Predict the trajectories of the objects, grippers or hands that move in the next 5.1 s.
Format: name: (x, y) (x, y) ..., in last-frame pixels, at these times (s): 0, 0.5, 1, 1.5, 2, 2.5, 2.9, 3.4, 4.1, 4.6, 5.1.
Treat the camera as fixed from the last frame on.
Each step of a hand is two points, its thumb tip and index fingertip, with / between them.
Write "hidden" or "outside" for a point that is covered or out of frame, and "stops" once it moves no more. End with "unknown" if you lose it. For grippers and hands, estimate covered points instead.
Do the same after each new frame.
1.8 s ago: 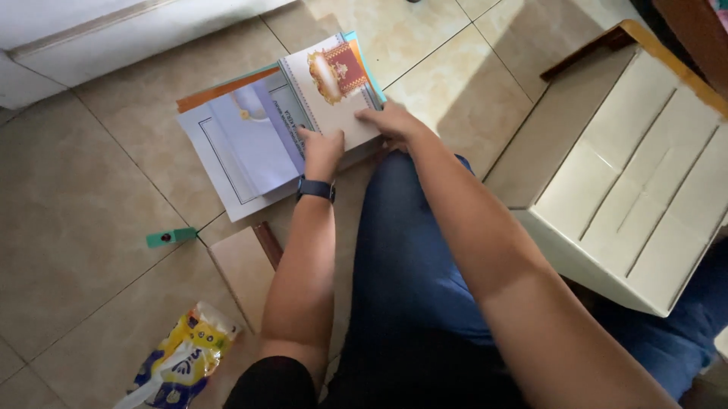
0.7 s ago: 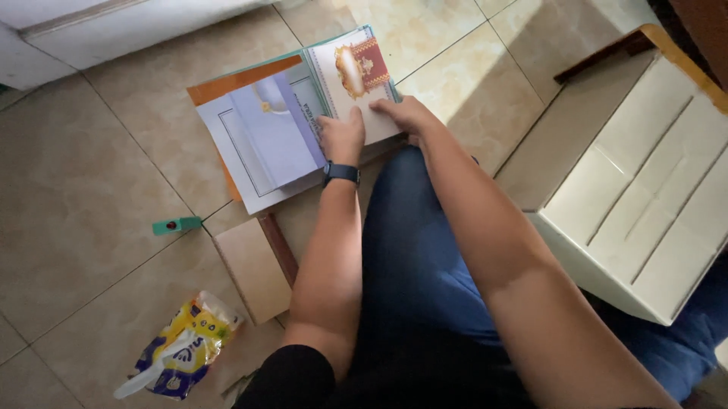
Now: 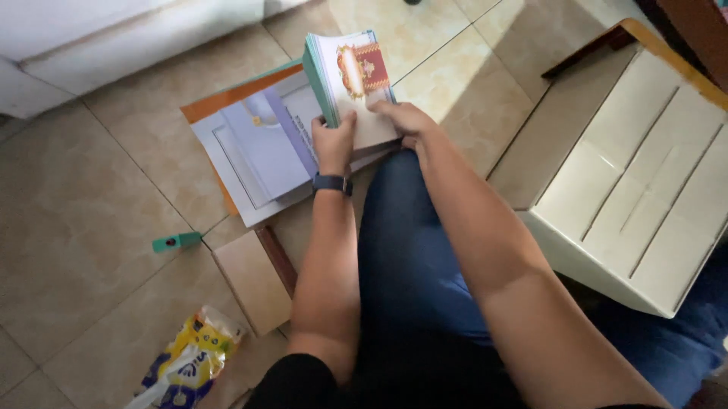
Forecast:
stack of folded invitation cards: (353, 89) (584, 122) (640, 181) (648, 197) (642, 197) (647, 191) (622, 198) (616, 196) (606, 195) (611, 179) (595, 170)
left hand: (353, 110)/(326, 116) (563, 154)/(514, 125) (623, 226)/(610, 145) (610, 234)/(616, 171) (598, 226)/(596, 164) (613, 236)/(606, 165) (617, 198)/(589, 169) (632, 208)/(595, 163) (622, 205)/(567, 175) (620, 184)/(571, 158) (593, 173)/(576, 138)
right hand: (371, 106)/(382, 115) (601, 177)/(623, 119) (587, 232)/(604, 216) (593, 227)/(624, 210) (586, 229)/(619, 216) (588, 228)/(609, 213) (638, 212)/(635, 204) (614, 213)/(625, 198) (622, 211)/(601, 211) (655, 202)/(643, 202) (641, 232)/(645, 219)

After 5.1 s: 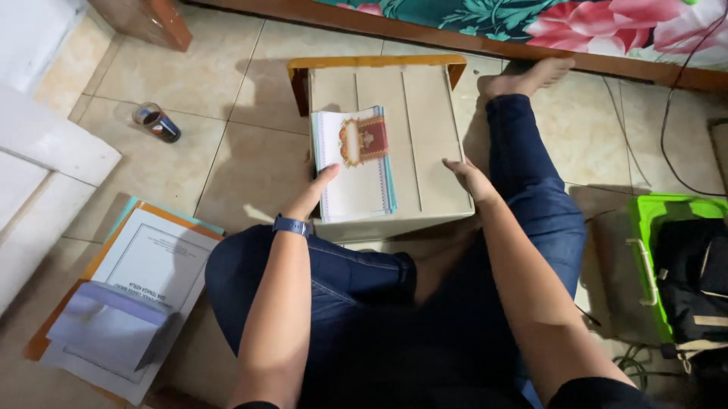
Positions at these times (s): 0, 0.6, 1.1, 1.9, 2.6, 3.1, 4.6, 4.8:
stack of folded invitation cards: (353, 162) (423, 96) (494, 277) (489, 244) (550, 215) (543, 197) (478, 211) (455, 210)
beige plastic drawer with orange front: (396, 142) (529, 70) (534, 203) (535, 268) (507, 281) (507, 281) (499, 250) (511, 259)
left hand: (347, 169)/(327, 150) (387, 114)/(384, 39) (511, 280)/(459, 221) (507, 257)/(455, 214) (556, 292)/(492, 184) (547, 264)/(479, 176) (472, 249)/(450, 197) (453, 254)/(439, 220)
right hand: (448, 162)/(449, 149) (610, 143)/(625, 60) (605, 298)/(645, 227) (604, 243)/(586, 198) (512, 276)/(520, 248) (495, 268)/(516, 222) (598, 259)/(599, 219) (592, 256)/(596, 216)

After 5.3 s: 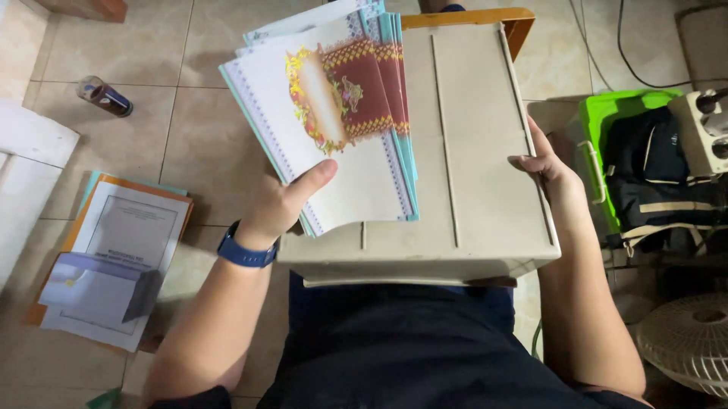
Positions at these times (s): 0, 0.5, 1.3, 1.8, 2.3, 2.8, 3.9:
stack of folded invitation cards: (332, 123) (349, 141) (371, 130) (383, 144) (294, 165) (286, 180) (282, 150)
beige plastic drawer with orange front: (423, 153) (435, 170) (399, 178) stops
left hand: (335, 173)/(323, 136) (345, 184)/(345, 139) (390, 197)/(339, 118) (404, 194)/(353, 137) (339, 151)/(329, 132) (279, 140)/(280, 122) (350, 151)/(301, 74)
right hand: (526, 162)/(530, 120) (515, 147)/(535, 98) (409, 208)/(433, 144) (414, 220)/(419, 184) (394, 160)/(393, 151) (367, 179)/(386, 156) (390, 148)/(393, 136)

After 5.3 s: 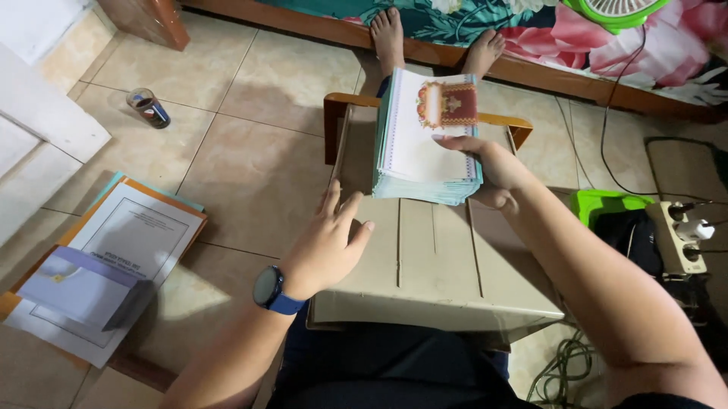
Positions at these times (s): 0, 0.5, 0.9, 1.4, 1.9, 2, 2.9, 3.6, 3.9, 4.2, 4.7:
stack of folded invitation cards: (428, 139) (403, 127) (410, 131) (417, 127) stops
teal invitation card with maroon flap: hidden hidden hidden (413, 110) (410, 100) (407, 102) (434, 87) (440, 254) (446, 248) (458, 248) (453, 250)
left hand: (371, 225)/(360, 197) (374, 227)/(360, 202) (374, 228)/(361, 202) (420, 136)/(399, 113) (436, 158)/(418, 125) (431, 155)/(414, 126) (388, 138)/(369, 93) (378, 279)/(382, 249) (431, 336)/(433, 289) (409, 335)/(387, 269) (384, 257)/(375, 260)
right hand: (444, 137)/(436, 143) (421, 123)/(416, 127) (436, 126)/(450, 106) (440, 112)/(448, 97) (452, 112)/(441, 79) (452, 118)/(440, 86) (491, 91)/(508, 73) (526, 265)/(513, 228) (525, 266)/(508, 228) (537, 266)/(515, 231) (535, 265)/(515, 239)

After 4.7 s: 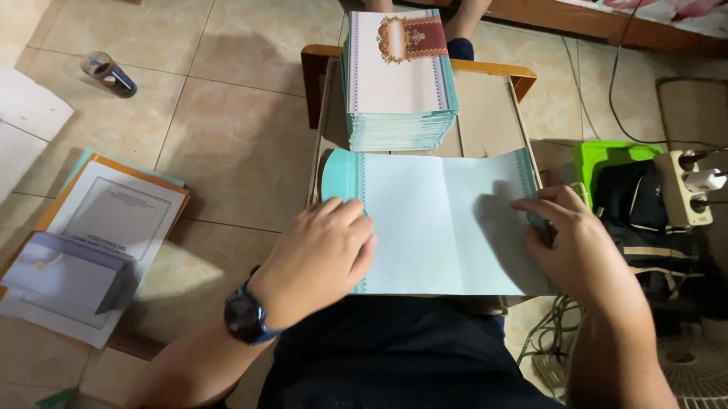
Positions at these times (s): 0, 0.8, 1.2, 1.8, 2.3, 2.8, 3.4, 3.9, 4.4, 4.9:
teal invitation card with maroon flap: (444, 225) (436, 225) (434, 229) (434, 228) (432, 229) (430, 228) (428, 229) (432, 231) (441, 230) (441, 230)
left hand: (367, 237)/(357, 241) (389, 256)/(395, 201) (381, 228)/(371, 174) (379, 223)/(372, 180) (381, 234)/(372, 181) (430, 255)/(438, 214) (385, 241)/(387, 187) (387, 241)/(392, 197) (349, 189)/(367, 181) (450, 122)/(419, 63)
right hand: (532, 236)/(512, 209) (433, 238)/(426, 172) (451, 276)/(429, 204) (445, 314)/(422, 211) (441, 249)/(435, 182) (446, 238)/(439, 181) (439, 256)/(412, 201) (446, 225)/(429, 177) (478, 193)/(469, 183) (482, 85)/(478, 69)

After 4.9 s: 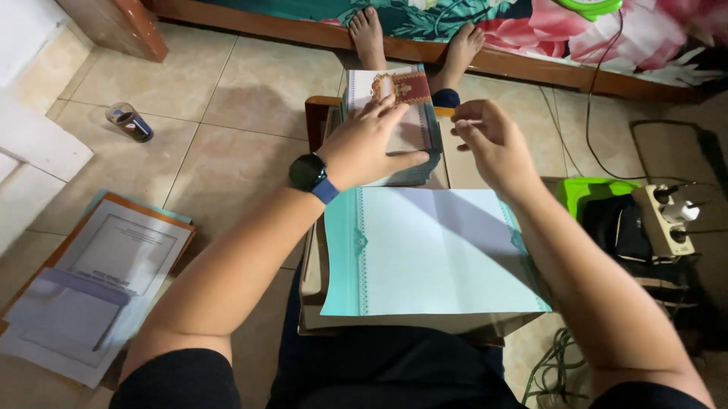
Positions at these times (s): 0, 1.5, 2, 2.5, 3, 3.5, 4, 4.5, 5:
teal invitation card with maroon flap: (391, 111) (407, 105) (431, 229) (433, 245) (425, 243) (423, 247) (426, 252) stops
left hand: (432, 154)/(405, 108) (307, 150)/(304, 108) (385, 313)/(392, 256) (388, 316)/(385, 253) (383, 309)/(386, 254) (386, 324)/(390, 256) (398, 269)/(370, 223) (341, 238)/(335, 198) (332, 224)/(334, 195)
right hand: (459, 124)/(456, 112) (499, 139)/(504, 127) (528, 259)/(527, 243) (517, 277)/(519, 258) (504, 283)/(468, 242) (433, 275)/(422, 220) (426, 237)/(429, 194) (533, 237)/(503, 229) (509, 236)/(515, 208)

